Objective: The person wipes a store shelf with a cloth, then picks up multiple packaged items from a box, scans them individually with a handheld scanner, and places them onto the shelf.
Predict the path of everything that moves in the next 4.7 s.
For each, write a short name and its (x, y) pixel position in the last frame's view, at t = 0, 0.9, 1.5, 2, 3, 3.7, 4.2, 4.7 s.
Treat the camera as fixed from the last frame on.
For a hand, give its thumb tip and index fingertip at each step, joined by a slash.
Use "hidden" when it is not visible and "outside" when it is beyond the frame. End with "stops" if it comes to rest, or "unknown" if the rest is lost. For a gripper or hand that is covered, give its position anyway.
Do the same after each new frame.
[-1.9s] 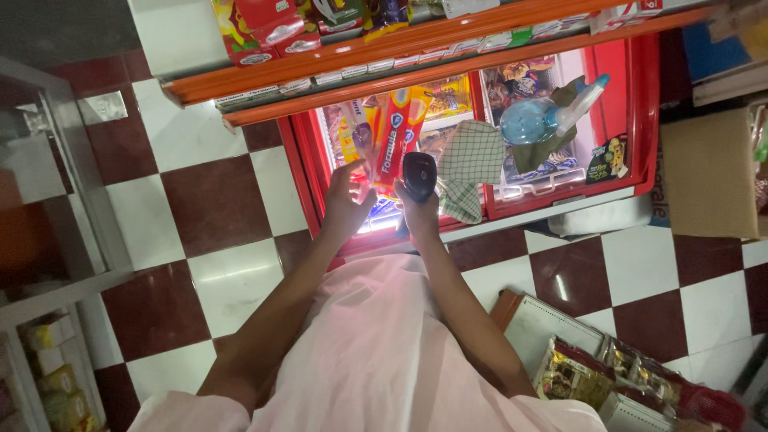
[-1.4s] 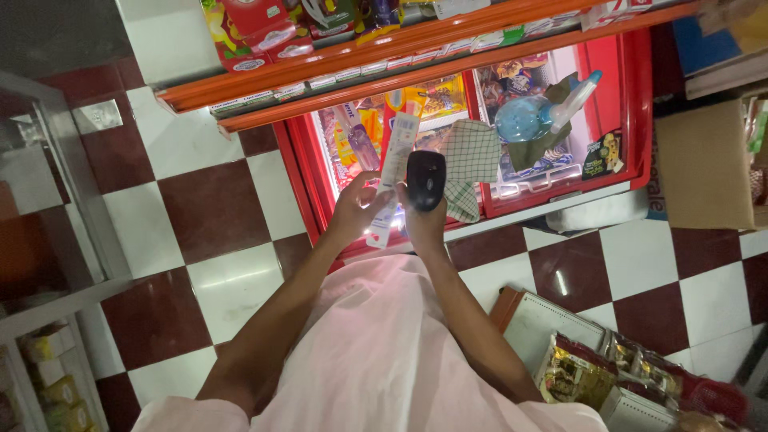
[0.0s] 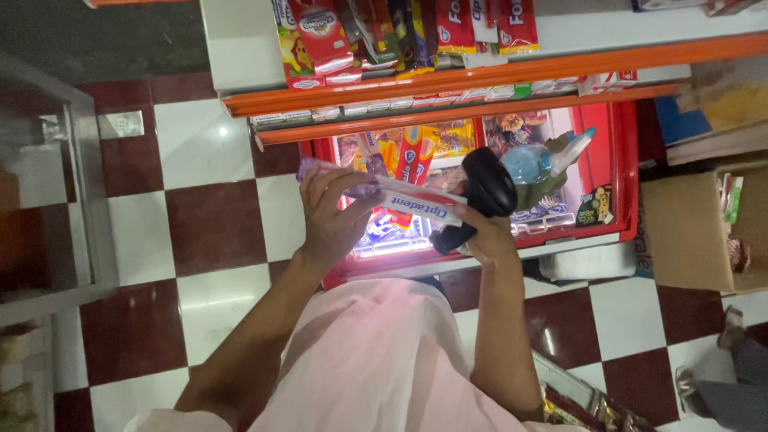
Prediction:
black handheld barcode scanner: (485, 188) (473, 74) (466, 60) (445, 188) (446, 198) (453, 194) (429, 205) (445, 203)
white Ciptadent toothbrush pack: (386, 194) (412, 27) (411, 13) (398, 38) stops
red Formula toothbrush pack: (409, 162) (409, 162) (409, 162) (409, 162) (417, 175) (428, 198) (417, 190) (419, 187)
left hand: (374, 201)/(378, 197) (381, 77)/(382, 40) (380, 83)/(385, 43) (384, 185)/(382, 175) (397, 207)/(397, 182) (421, 195)/(419, 187) (412, 187)/(415, 176) (413, 184)/(415, 176)
right hand: (456, 210)/(465, 181) (427, 75)/(445, 63) (417, 55)/(432, 51) (422, 186)/(433, 178) (420, 204)/(428, 193) (420, 199)/(430, 190) (408, 214)/(415, 211) (421, 210)/(427, 202)

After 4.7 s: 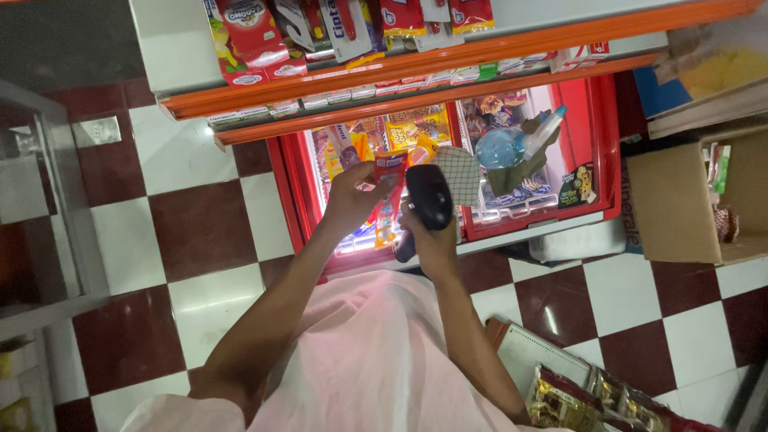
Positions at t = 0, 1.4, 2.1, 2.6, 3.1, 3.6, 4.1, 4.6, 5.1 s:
black handheld barcode scanner: (427, 200) (476, 131) (428, 23) (420, 155) (408, 189) (378, 185) (413, 196) (423, 209) (437, 196)
red Formula toothbrush pack: (389, 196) (390, 58) outside (381, 41) stops
red Formula toothbrush pack: (419, 156) (419, 156) (419, 156) (419, 156) (419, 156) (419, 156) (388, 192) (400, 223) (398, 219)
white Ciptadent toothbrush pack: (344, 149) (344, 149) (344, 149) (344, 149) (349, 172) (346, 191) (347, 187) (367, 160) (367, 160)
left hand: (392, 183)/(394, 174) (411, 152)/(433, 140) (360, 66)/(363, 41) (356, 155)/(344, 139) (353, 193)/(333, 165) (332, 209)/(340, 193) (346, 209)/(344, 195) (384, 224)/(396, 188) (399, 222)/(391, 216)
right hand: (402, 211)/(408, 201) (434, 150)/(458, 101) (386, 30)/(401, 16) (396, 161)/(402, 155) (387, 199)/(393, 196) (363, 200)/(390, 186) (388, 215)/(394, 202) (415, 224)/(402, 214) (409, 212)/(418, 198)

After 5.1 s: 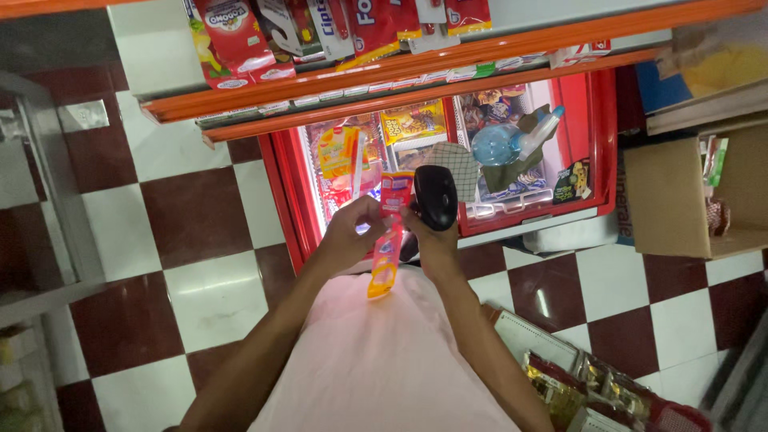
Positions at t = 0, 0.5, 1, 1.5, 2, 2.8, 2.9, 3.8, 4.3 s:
black handheld barcode scanner: (434, 198) (446, 205) (427, 208) (422, 213) (464, 197) (493, 145) (492, 113) (517, 27) (456, 138)
red Formula toothbrush pack: (389, 234) (409, 233) (403, 213) (398, 215) (426, 210) (490, 123) (480, 94) outside (482, 46)
left hand: (393, 225)/(386, 218) (409, 214)/(409, 208) (403, 193)/(396, 191) (399, 193)/(392, 190) (417, 206)/(417, 195) (437, 199)/(457, 181) (438, 181)/(454, 159) (451, 27)/(464, 11) (366, 163)/(352, 141)
right hand: (404, 213)/(415, 199) (412, 217)/(422, 204) (403, 222)/(407, 226) (398, 227)/(402, 234) (446, 202)/(441, 200) (446, 180)/(462, 140) (449, 146)/(461, 112) (473, 34)/(486, 2) (428, 143)/(433, 135)

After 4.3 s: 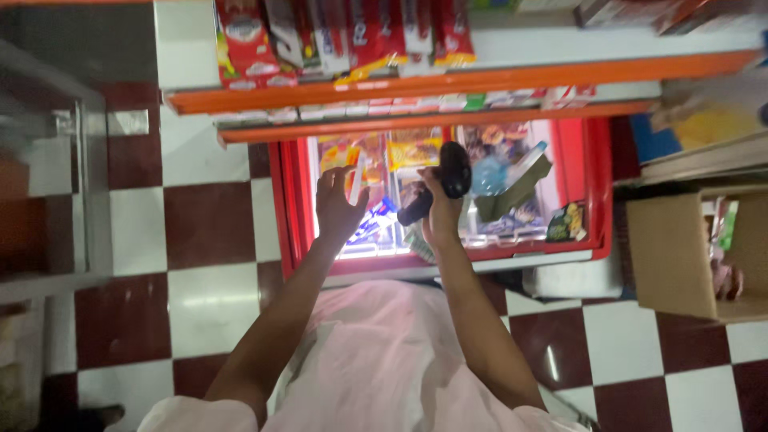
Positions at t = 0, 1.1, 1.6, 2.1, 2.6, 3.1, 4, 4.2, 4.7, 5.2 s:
black handheld barcode scanner: (451, 173) (424, 221) (427, 229) (430, 229) (487, 214) (495, 198) (451, 71) (454, 72) (496, 251) (552, 290)
white Ciptadent toothbrush pack: (358, 176) (388, 235) (404, 217) (410, 212) (420, 225) (422, 148) (391, 44) (398, 64) (398, 64) hidden
left hand: (367, 189)/(356, 168) (395, 236)/(389, 215) (406, 229)/(403, 210) (411, 229)/(408, 209) (415, 229)/(423, 212) (433, 186)/(454, 180) (366, 105)/(359, 61) (368, 113)/(367, 77) (435, 235)/(437, 231) (524, 289)/(521, 286)
right hand: (425, 175)/(431, 169) (401, 235)/(406, 224) (403, 241)/(405, 236) (407, 243)/(409, 238) (464, 226)/(470, 205) (467, 215)/(481, 181) (406, 70)/(425, 63) (409, 60)/(425, 65) (466, 238)/(479, 237) (533, 279)/(538, 278)

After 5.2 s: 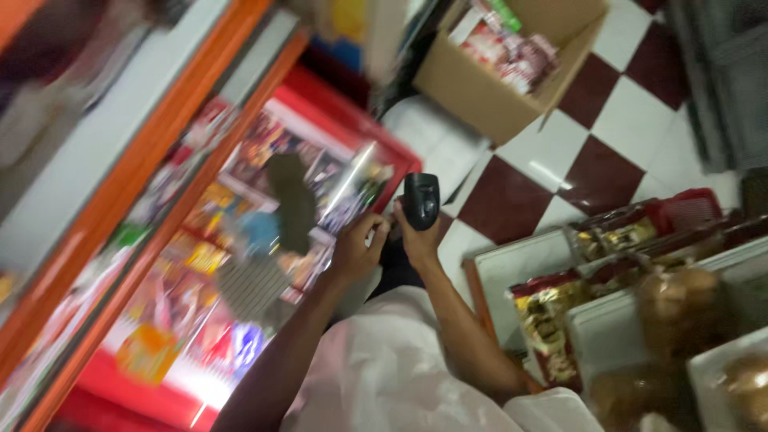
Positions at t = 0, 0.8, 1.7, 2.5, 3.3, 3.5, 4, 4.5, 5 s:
black handheld barcode scanner: (420, 200) (549, 120) (545, 79) (555, 75) (562, 96) (571, 92) (551, 88) (493, 120) (399, 187)
white Ciptadent toothbrush pack: hidden (530, 60) (530, 60) (535, 71) (558, 76) (570, 70) (545, 47) (477, 95) (366, 184)
white and purple toothbrush pack: hidden (597, 29) hidden hidden (554, 40) (574, 20) (557, 12) (473, 78) (334, 198)
left hand: (385, 230)/(384, 228) (520, 113)/(539, 91) (512, 110)/(508, 88) (518, 98)/(497, 75) (520, 81)/(511, 73) (544, 69)/(529, 60) (527, 82)/(519, 69) (465, 140)/(447, 115) (364, 234)/(349, 202)
right hand: (396, 206)/(401, 199) (540, 128)/(547, 119) (541, 91)/(550, 86) (545, 80)/(543, 81) (551, 85)/(551, 86) (563, 77)/(561, 78) (541, 80)/(538, 77) (477, 124)/(478, 113) (379, 201)/(383, 179)

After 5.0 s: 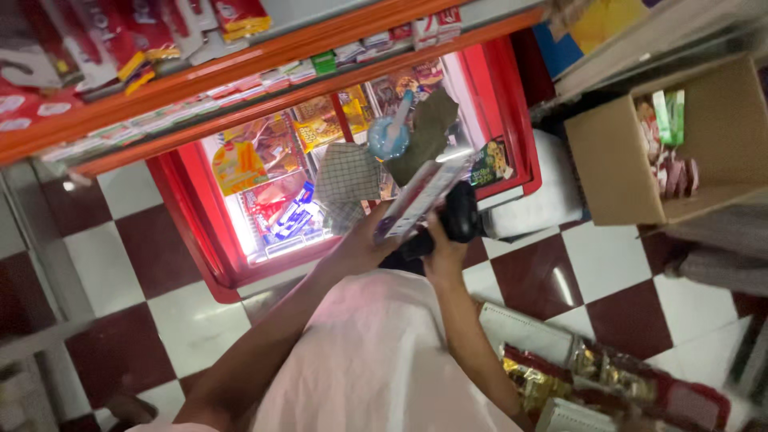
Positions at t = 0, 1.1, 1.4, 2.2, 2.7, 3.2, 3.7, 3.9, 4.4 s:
black handheld barcode scanner: (456, 215) (281, 136) (307, 141) (289, 147) (253, 172) (261, 141) (270, 122) (223, 153) (172, 159)
white Ciptadent toothbrush pack: (428, 194) (252, 132) (245, 125) (256, 164) (240, 208) (230, 208) (212, 171) (208, 167) (212, 163)
white and purple toothbrush pack: (408, 196) (132, 112) (93, 125) stops
white checkered cloth: (348, 180) (348, 180) (315, 128) (259, 147) (190, 164) (158, 132) (113, 130) (18, 115) (18, 115)
left hand: (399, 240)/(402, 202) (228, 163)/(189, 126) (241, 159)/(225, 134) (245, 150)/(242, 147) (218, 155)/(220, 135) (219, 173)/(232, 166) (198, 173)/(209, 166) (197, 171)/(196, 156) (203, 174)/(197, 154)
right hand: (430, 217)/(444, 198) (264, 151)/(279, 133) (302, 155)/(317, 128) (271, 170)/(289, 136) (252, 200)/(250, 158) (252, 167)/(259, 135) (248, 136)/(266, 117) (203, 172)/(216, 165) (153, 180)/(163, 178)

